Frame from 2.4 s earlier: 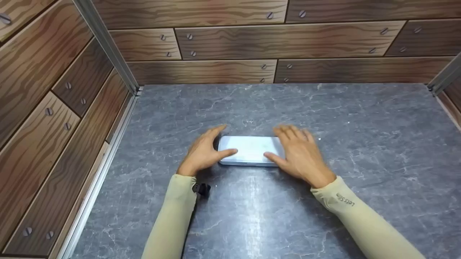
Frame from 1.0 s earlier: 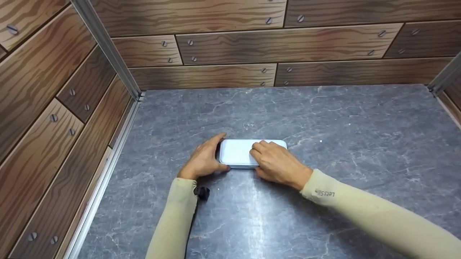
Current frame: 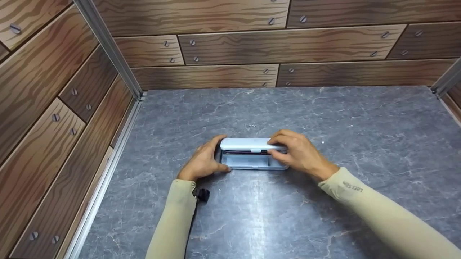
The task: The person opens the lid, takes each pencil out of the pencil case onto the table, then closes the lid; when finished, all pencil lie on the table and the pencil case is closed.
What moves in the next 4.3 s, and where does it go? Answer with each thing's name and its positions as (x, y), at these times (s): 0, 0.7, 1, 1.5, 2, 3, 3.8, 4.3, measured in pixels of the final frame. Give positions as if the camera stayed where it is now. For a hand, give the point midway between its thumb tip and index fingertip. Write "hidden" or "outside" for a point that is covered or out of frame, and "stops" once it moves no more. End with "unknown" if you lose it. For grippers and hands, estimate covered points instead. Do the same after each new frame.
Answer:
light blue pencil case with hinged lid: (254, 153) (255, 146) stops
teal pencil: hidden (255, 148) (255, 148) (255, 148) (254, 147) (263, 140) (313, 167) (308, 167)
right hand: (275, 151) (286, 126) (285, 120) (286, 125) (274, 150) (288, 155) (322, 181) (313, 179)

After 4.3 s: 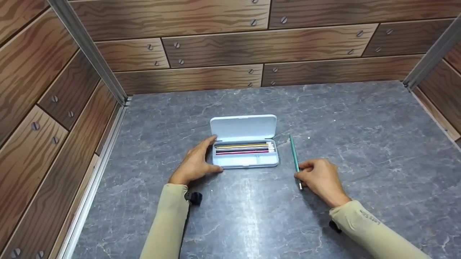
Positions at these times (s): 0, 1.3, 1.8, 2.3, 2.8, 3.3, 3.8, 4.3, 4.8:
dark green pencil: (244, 149) (244, 149) (244, 149) (243, 148) (244, 147) (242, 145) (251, 141) (291, 133) (305, 144)
right hand: (301, 173) (270, 146) (264, 150) (263, 150) (264, 151) (264, 152) (276, 151) (308, 148) (318, 157)

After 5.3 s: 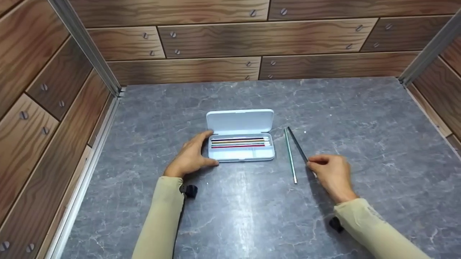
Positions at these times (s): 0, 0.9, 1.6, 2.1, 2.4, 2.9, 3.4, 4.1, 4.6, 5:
dark green pencil: (303, 153) (297, 154) (283, 160) stops
teal pencil: (240, 145) (240, 145) (240, 145) (240, 145) (240, 145) (238, 142) (238, 141) (240, 139) (255, 132) (285, 131)
right hand: (312, 165) (303, 168) (291, 140) (264, 140) (260, 143) (258, 146) (259, 146) (263, 146) (282, 144) (306, 145)

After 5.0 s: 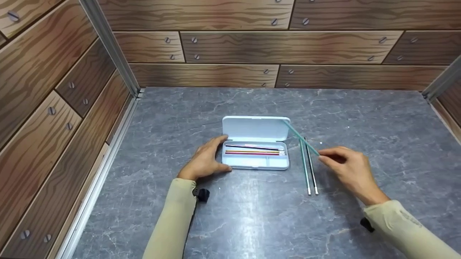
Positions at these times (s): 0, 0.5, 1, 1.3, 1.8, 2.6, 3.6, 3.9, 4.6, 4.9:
teal pencil: (305, 142) (326, 149) (322, 163) (318, 166) (324, 168) stops
right hand: (322, 157) (339, 166) (330, 177) (324, 178) (323, 175) (290, 147) (274, 153) stops

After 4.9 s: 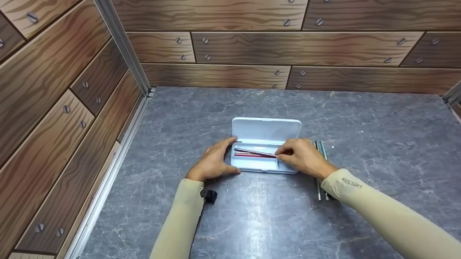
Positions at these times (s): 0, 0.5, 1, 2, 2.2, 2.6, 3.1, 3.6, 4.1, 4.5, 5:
black and white striped pencil: (263, 153) (267, 153) (283, 153) (350, 159) (347, 162) (341, 170) (336, 170) (329, 152) stops
right hand: (281, 159) (288, 159) (306, 162) (367, 174) (362, 176) (349, 183) (342, 184) (339, 170) (316, 156) (292, 152) (284, 155)

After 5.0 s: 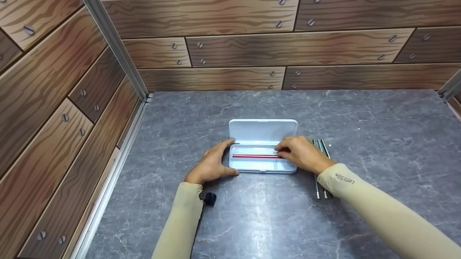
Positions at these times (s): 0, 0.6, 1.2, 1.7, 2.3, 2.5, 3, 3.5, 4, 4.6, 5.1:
yellow pencil: (261, 155) (262, 154) (261, 155) (261, 150) (275, 148) (285, 142) (325, 146) (343, 161) (341, 166) stops
right hand: (281, 155) (280, 158) (279, 158) (280, 157) (295, 156) (306, 154) (341, 160) (352, 174) (348, 178) (348, 179) (335, 160)

